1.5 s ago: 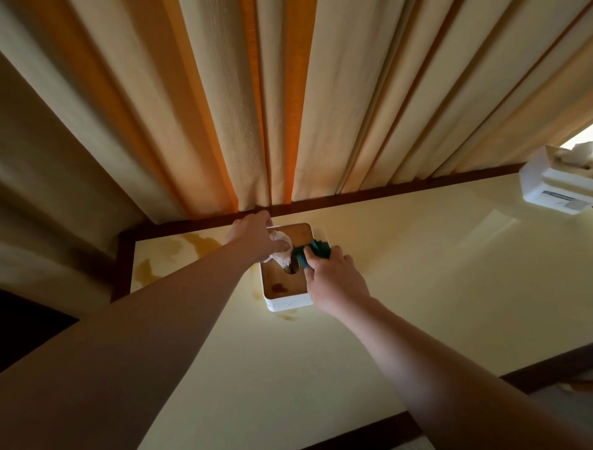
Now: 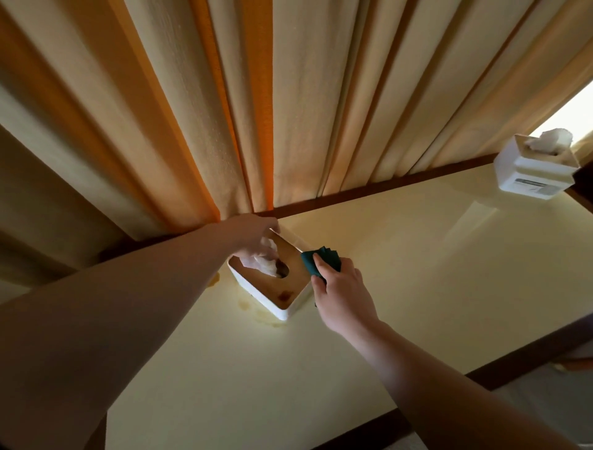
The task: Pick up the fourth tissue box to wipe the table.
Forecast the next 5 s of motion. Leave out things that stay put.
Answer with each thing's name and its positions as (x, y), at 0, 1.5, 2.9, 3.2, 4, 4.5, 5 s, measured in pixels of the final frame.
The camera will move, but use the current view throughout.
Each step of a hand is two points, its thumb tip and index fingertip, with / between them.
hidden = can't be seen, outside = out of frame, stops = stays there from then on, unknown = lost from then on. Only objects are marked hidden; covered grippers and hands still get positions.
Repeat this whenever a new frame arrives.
dark green cloth: (321, 261) (304, 266) (304, 263) (300, 271) (295, 255) (303, 278) (301, 248)
left hand: (276, 256)/(283, 234) (269, 256)/(256, 242) stops
right hand: (318, 271)/(317, 249) (299, 280)/(300, 256) (301, 275)/(300, 253) (294, 284)/(294, 262) (291, 266)/(289, 246) (300, 292)/(296, 270) (300, 259)/(297, 240)

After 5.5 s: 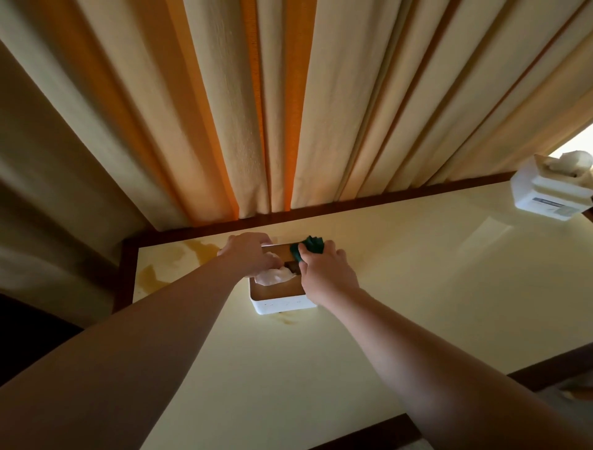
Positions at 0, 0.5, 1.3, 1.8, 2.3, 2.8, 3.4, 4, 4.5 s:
dark green cloth: (308, 247) (322, 264) (317, 277) (320, 254) (320, 268) (321, 269) (329, 266) (334, 250) (320, 272)
left hand: (283, 252)/(274, 239) (287, 254)/(274, 242) (287, 255)/(273, 241) (286, 255)/(273, 242) (292, 253)/(264, 246) (284, 271)/(287, 254) (300, 264)/(299, 249) (294, 255)/(285, 236) (299, 258)/(284, 239)
right hand: (305, 261)/(302, 240) (320, 276)/(316, 257) (315, 291)/(311, 271) (318, 264)/(316, 245) (319, 279)/(315, 260) (320, 279)/(315, 260) (328, 277)/(325, 256) (330, 259)/(329, 242) (318, 287)/(314, 266)

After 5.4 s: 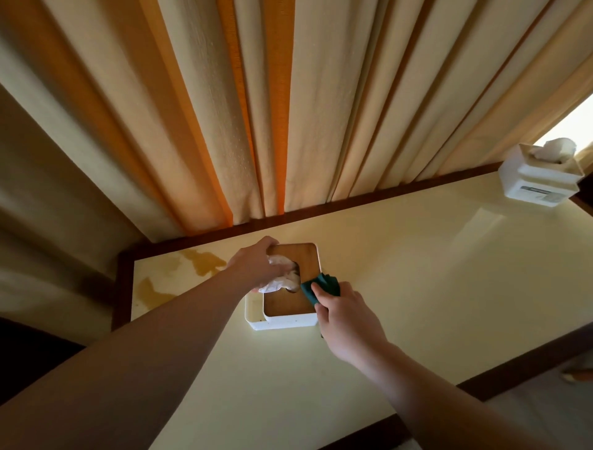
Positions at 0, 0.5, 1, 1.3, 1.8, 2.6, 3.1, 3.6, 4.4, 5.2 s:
white tissue box with wooden lid: (284, 286) (284, 286) (284, 286) (283, 287) (285, 287) (286, 286) (286, 286) (287, 287) (297, 283) (299, 286)
dark green cloth: (321, 287) (315, 266) (315, 257) (314, 267) (315, 254) (313, 248) (323, 286) (326, 251) (321, 268) (319, 255)
left hand: (292, 263)/(279, 242) (294, 262)/(278, 243) (294, 263)/(278, 243) (294, 263)/(278, 243) (293, 263)/(278, 241) (286, 265)/(277, 240) (292, 261)/(278, 239) (294, 253)/(276, 234) (314, 323)/(305, 236) (316, 324)/(306, 238)
right hand: (320, 300)/(314, 279) (316, 277)/(308, 260) (315, 265)/(309, 249) (315, 277)/(306, 260) (314, 261)/(310, 244) (311, 255)/(307, 238) (324, 298)/(317, 277) (325, 252)/(323, 236) (324, 259)/(311, 252) (321, 257)/(313, 242)

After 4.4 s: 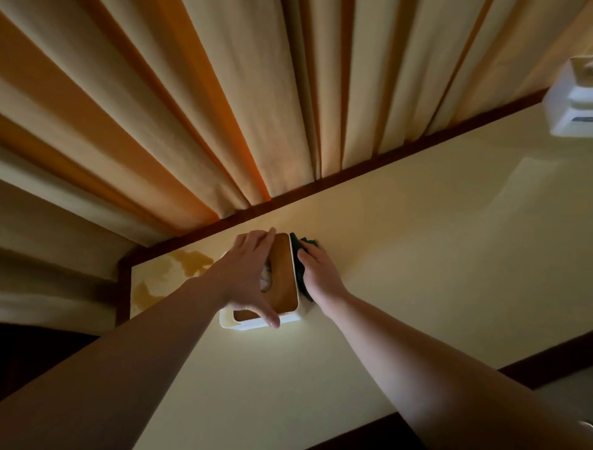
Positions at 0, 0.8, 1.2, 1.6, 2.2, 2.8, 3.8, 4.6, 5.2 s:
dark green cloth: (301, 259) (295, 246) (302, 293) (296, 252) (295, 250) (294, 256) (300, 269) (303, 285) (325, 299)
left hand: (282, 325)/(275, 227) (283, 326)/(278, 229) (283, 326)/(279, 229) (281, 325)/(279, 229) (282, 326)/(279, 229) (283, 326)/(280, 228) (283, 325)/(281, 227) (284, 325)/(280, 229) (268, 331)/(302, 242)
right hand: (301, 249)/(291, 242) (294, 248)/(289, 231) (303, 294)/(296, 271) (299, 254)/(289, 239) (298, 249)/(288, 237) (297, 256)/(287, 241) (304, 270)/(294, 252) (307, 278)/(294, 260) (334, 285)/(325, 277)

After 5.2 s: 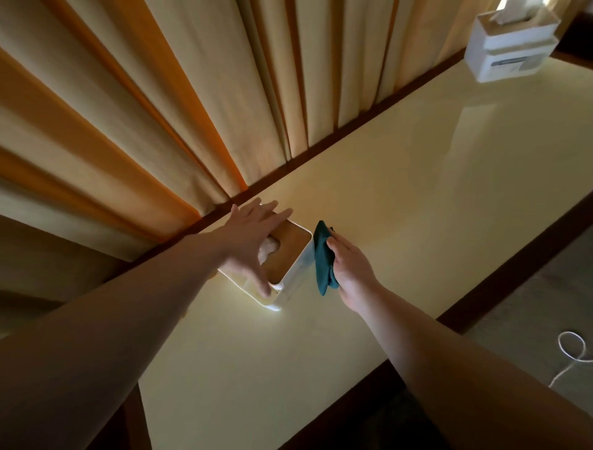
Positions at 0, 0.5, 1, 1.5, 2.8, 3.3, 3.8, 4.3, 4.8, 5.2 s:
white tissue box with wooden lid: (269, 258) (270, 263) (270, 263) (270, 262) (271, 262) (271, 261) (270, 261) (273, 261) (283, 257) (280, 257)
dark green cloth: (323, 257) (311, 249) (307, 264) (307, 276) (310, 262) (310, 238) (307, 259) (312, 263) (339, 264) (338, 264)
left hand: (277, 294)/(290, 208) (281, 291)/(282, 217) (285, 288)/(283, 216) (286, 289)/(284, 216) (289, 286)/(285, 213) (289, 285)/(286, 212) (290, 286)/(285, 212) (293, 284)/(284, 213) (316, 245)/(260, 204) (245, 300)/(305, 216)
right hand: (328, 243)/(319, 236) (311, 244)/(311, 227) (307, 258)/(294, 243) (306, 274)/(305, 253) (311, 259)/(311, 239) (312, 240)/(307, 222) (310, 258)/(305, 238) (314, 262)/(311, 243) (349, 250)/(337, 240) (347, 251)/(333, 250)

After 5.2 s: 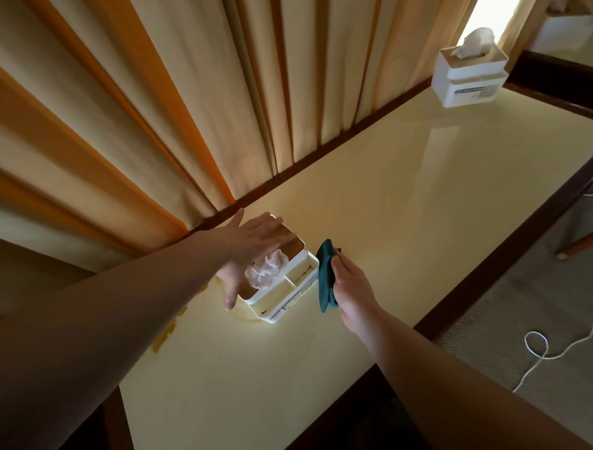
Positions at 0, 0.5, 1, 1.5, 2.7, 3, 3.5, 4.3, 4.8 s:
white tissue box with wooden lid: (271, 268) (271, 273) (269, 272) (271, 271) (274, 272) (274, 273) (275, 272) (285, 271) (284, 272)
dark green cloth: (326, 274) (323, 263) (311, 291) (315, 256) (315, 264) (316, 245) (314, 234) (337, 279) (342, 283)
left hand: (238, 312)/(294, 229) (266, 314)/(289, 223) (276, 314)/(275, 224) (278, 313)/(277, 224) (285, 312)/(275, 224) (285, 312)/(276, 224) (288, 311)/(278, 225) (314, 291)/(265, 228) (253, 312)/(303, 242)
right hand: (335, 261)/(321, 261) (324, 252)/(319, 241) (310, 294)/(306, 272) (312, 258)/(306, 238) (316, 270)/(306, 249) (309, 252)/(311, 230) (314, 249)/(308, 225) (340, 277)/(331, 260) (347, 280)/(339, 264)

